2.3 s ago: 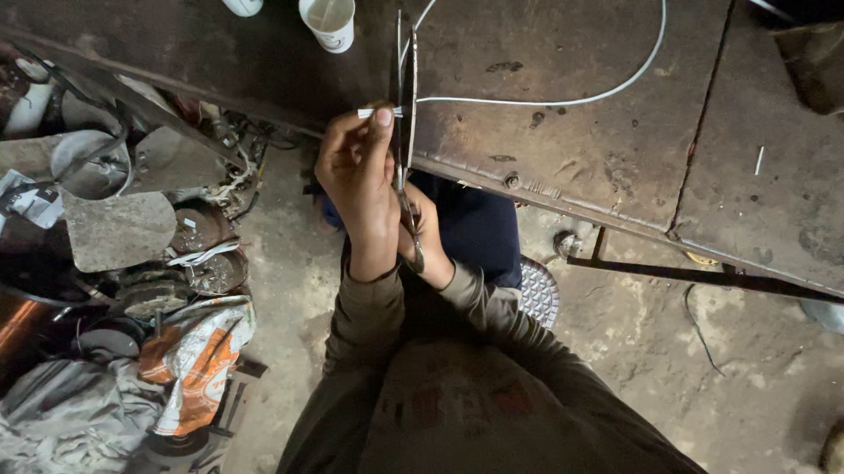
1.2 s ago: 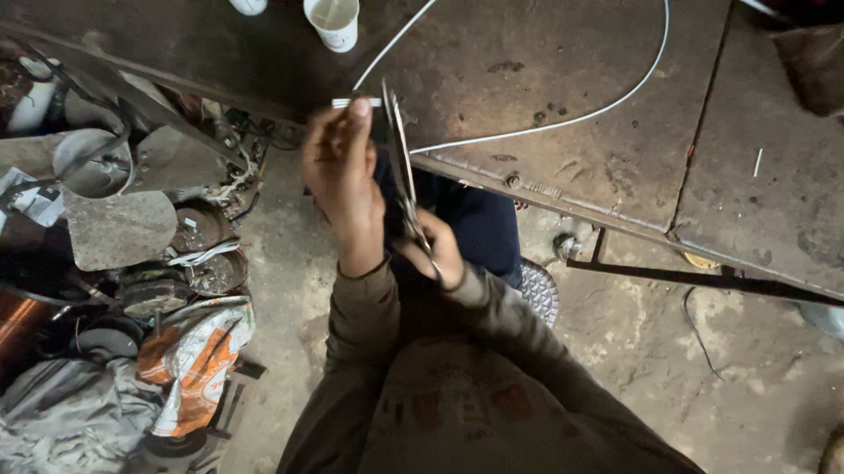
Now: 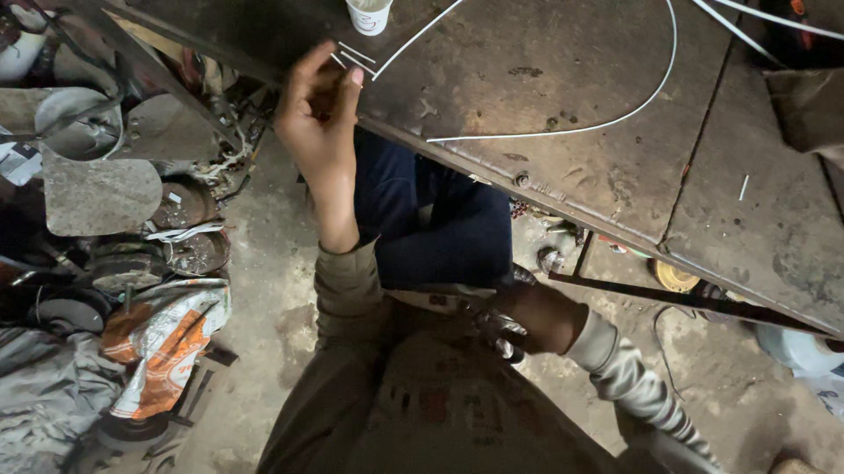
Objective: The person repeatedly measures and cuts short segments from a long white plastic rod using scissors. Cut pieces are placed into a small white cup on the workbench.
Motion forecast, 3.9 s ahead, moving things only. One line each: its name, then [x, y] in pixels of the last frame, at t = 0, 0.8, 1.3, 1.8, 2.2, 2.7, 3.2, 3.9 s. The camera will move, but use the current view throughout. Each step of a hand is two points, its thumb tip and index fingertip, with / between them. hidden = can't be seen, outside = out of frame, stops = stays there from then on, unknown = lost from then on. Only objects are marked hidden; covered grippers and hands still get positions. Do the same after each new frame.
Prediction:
long white plastic rod: [674, 46] [687, 48] [718, 28] [719, 10] [710, 12] [710, 24] [713, 21] [719, 23]
short white rod piece: [339, 62] [408, 85] [425, 90] [442, 81] [454, 84] [430, 77] [448, 83] [456, 88]
left hand: [359, 75]/[334, 49] [419, 98]/[413, 89] [440, 98]/[435, 84] [449, 92]/[436, 58] [452, 97]/[436, 70] [430, 88]/[409, 62] [445, 92]/[429, 64] [456, 97]/[438, 75]
right hand: [501, 335]/[482, 302] [480, 137]/[486, 122] [484, 99]/[488, 92] [489, 96]/[485, 80] [483, 103]/[482, 88] [481, 107]/[479, 93] stops

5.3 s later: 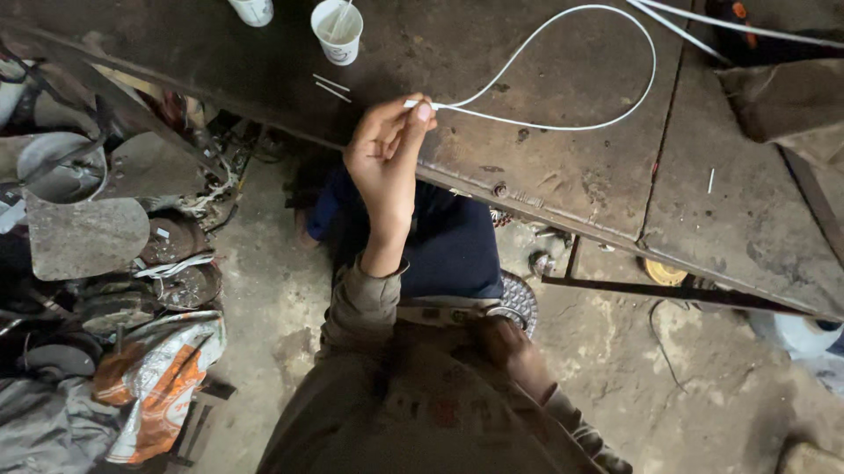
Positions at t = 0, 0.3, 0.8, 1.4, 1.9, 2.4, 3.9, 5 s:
large metal scissors: [458, 316] [470, 316] [464, 258] [436, 170] [423, 174] [422, 174] [415, 173] [406, 194]
long white plastic rod: [654, 55] [649, 52] [642, 50] [673, 55] [653, 57] [652, 60] [636, 56] [639, 42]
short white rod piece: [421, 105] [410, 108] [396, 104] [411, 107] [404, 109] [408, 108] [403, 107] [384, 99]
left hand: [420, 113]/[415, 101] [413, 116]/[407, 103] [399, 114]/[395, 101] [408, 115]/[408, 106] [408, 114]/[405, 110] [409, 114]/[408, 109] [404, 112]/[400, 107] [382, 107]/[377, 99]
right hand: [490, 357]/[492, 321] [501, 350]/[493, 315] [472, 312]/[453, 299] [413, 235]/[411, 211] [399, 222]/[397, 192] [397, 220]/[398, 196] [390, 218]/[392, 178] [393, 243]/[391, 232]

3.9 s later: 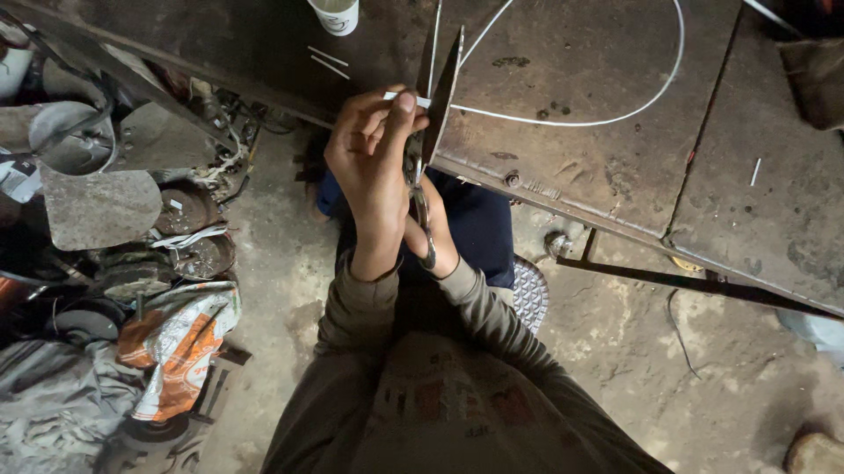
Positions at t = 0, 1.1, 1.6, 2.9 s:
large metal scissors: [418, 165] [409, 183] [405, 231] [405, 223]
long white plastic rod: [682, 39] [689, 18] stops
small white paper cup: [338, 15] [338, 15] [338, 15] outside
short white rod piece: [404, 99] [383, 87] [318, 52] hidden
left hand: [404, 105]/[401, 97] [380, 97]/[375, 86] [309, 55]/[307, 41] [381, 27]/outside
right hand: [389, 212]/[394, 168] [393, 234]/[392, 223] [407, 263]/[421, 260] [407, 257]/[419, 253]

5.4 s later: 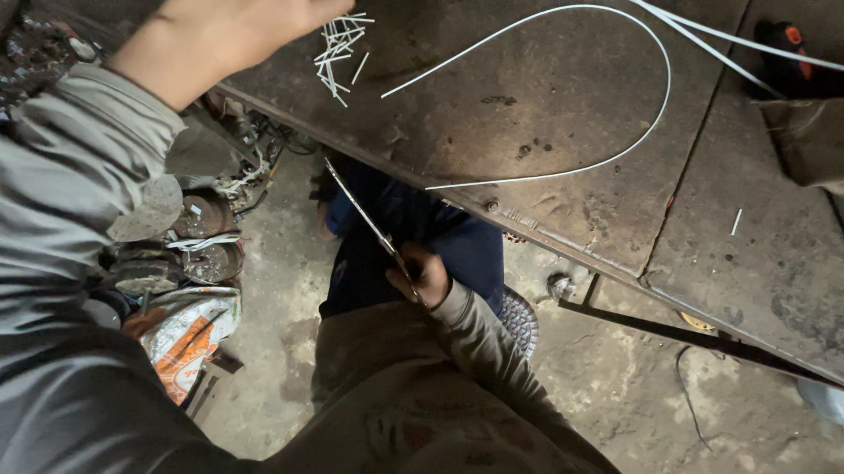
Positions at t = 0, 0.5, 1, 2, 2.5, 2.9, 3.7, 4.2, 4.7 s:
large metal scissors: [386, 242] [388, 243] [389, 244] [589, 240] [656, 184] [659, 143] stops
long white plastic rod: [667, 63] [667, 63] [667, 63] [667, 63] [650, 89] [664, 60] [651, 44] [645, 55] [646, 63]
short white rod piece: [359, 68] [359, 68] [359, 68] [378, 71] [388, 93] [394, 103] [404, 102] [385, 89] [394, 87]
right hand: [389, 274]/[401, 272] [389, 275]/[400, 271] [388, 274]/[402, 273] [552, 276]/[575, 273] [639, 241]/[652, 216] [504, 232]/[490, 202] [433, 115]/[420, 101] [433, 114]/[436, 116] [426, 114]/[434, 109]

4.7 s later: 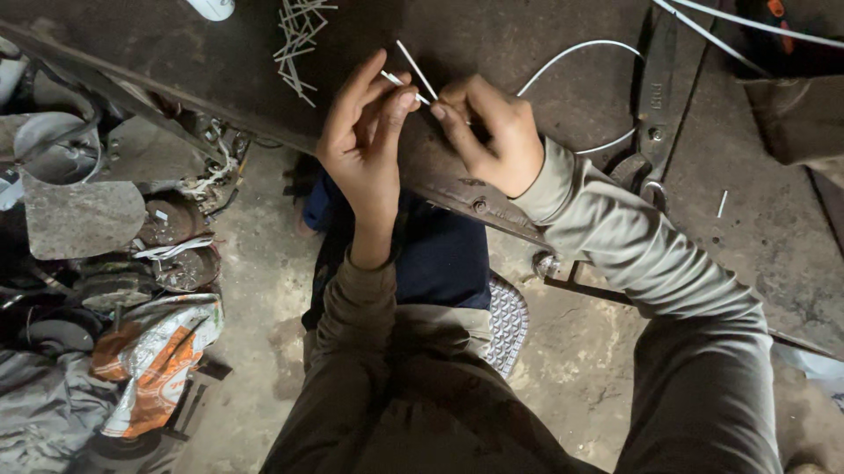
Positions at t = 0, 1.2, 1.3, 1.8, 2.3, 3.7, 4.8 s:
large metal scissors: [654, 133] [654, 133] [654, 133] [654, 133] [654, 133] [644, 162] [434, 249]
long white plastic rod: [640, 55] [642, 53] [642, 51] [641, 52] [636, 55] [635, 83] [614, 110]
short white rod piece: [400, 84] [409, 91] [407, 90] [408, 93] [413, 97] [406, 106] [354, 123]
left hand: [407, 97]/[377, 59] [404, 100]/[390, 72] [402, 98]/[385, 69] [402, 98]/[388, 72] [410, 100]/[395, 76] [409, 116]/[408, 101] [357, 127]/[362, 121]
right hand: [441, 112]/[449, 107] [448, 133]/[436, 117] [450, 133]/[433, 108] [444, 125]/[432, 108] [432, 121]/[434, 107] [586, 226]/[636, 232] [436, 308]/[436, 265]

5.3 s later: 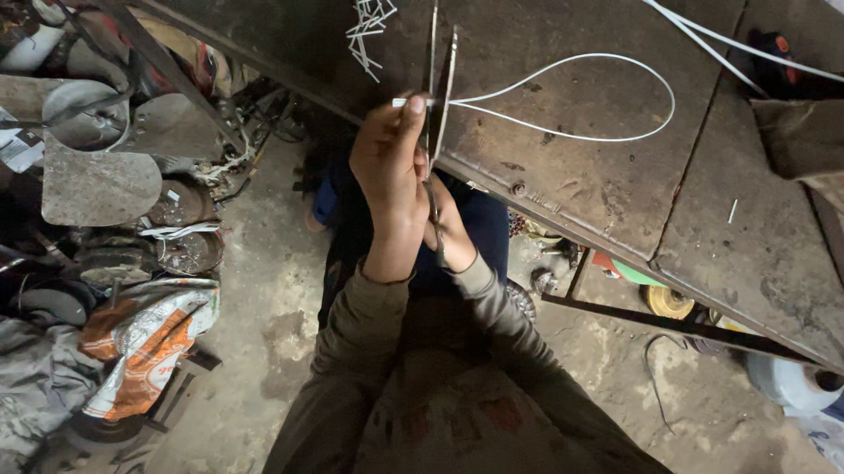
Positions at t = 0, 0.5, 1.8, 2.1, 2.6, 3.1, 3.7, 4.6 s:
large metal scissors: [431, 169] [424, 162] [454, 291] [449, 297] stops
long white plastic rod: [674, 101] [666, 96] [662, 42] [662, 42] [668, 48] [680, 106] [681, 119] [692, 121]
short white rod piece: [410, 103] [403, 104] hidden hidden [449, 125] [437, 83] [459, 84] [465, 85]
left hand: [417, 104]/[416, 102] [409, 106]/[404, 104] [373, 24]/[371, 17] [407, 75]/[402, 55] [449, 130]/[439, 123] [441, 92]/[434, 84] [461, 94]/[452, 55] [455, 89]/[444, 62]
right hand: [406, 211]/[405, 171] [405, 201]/[404, 158] [483, 334]/[473, 297] [506, 280]/[505, 259] outside [496, 112]/[495, 104] [490, 104]/[493, 100] [495, 115]/[500, 110]

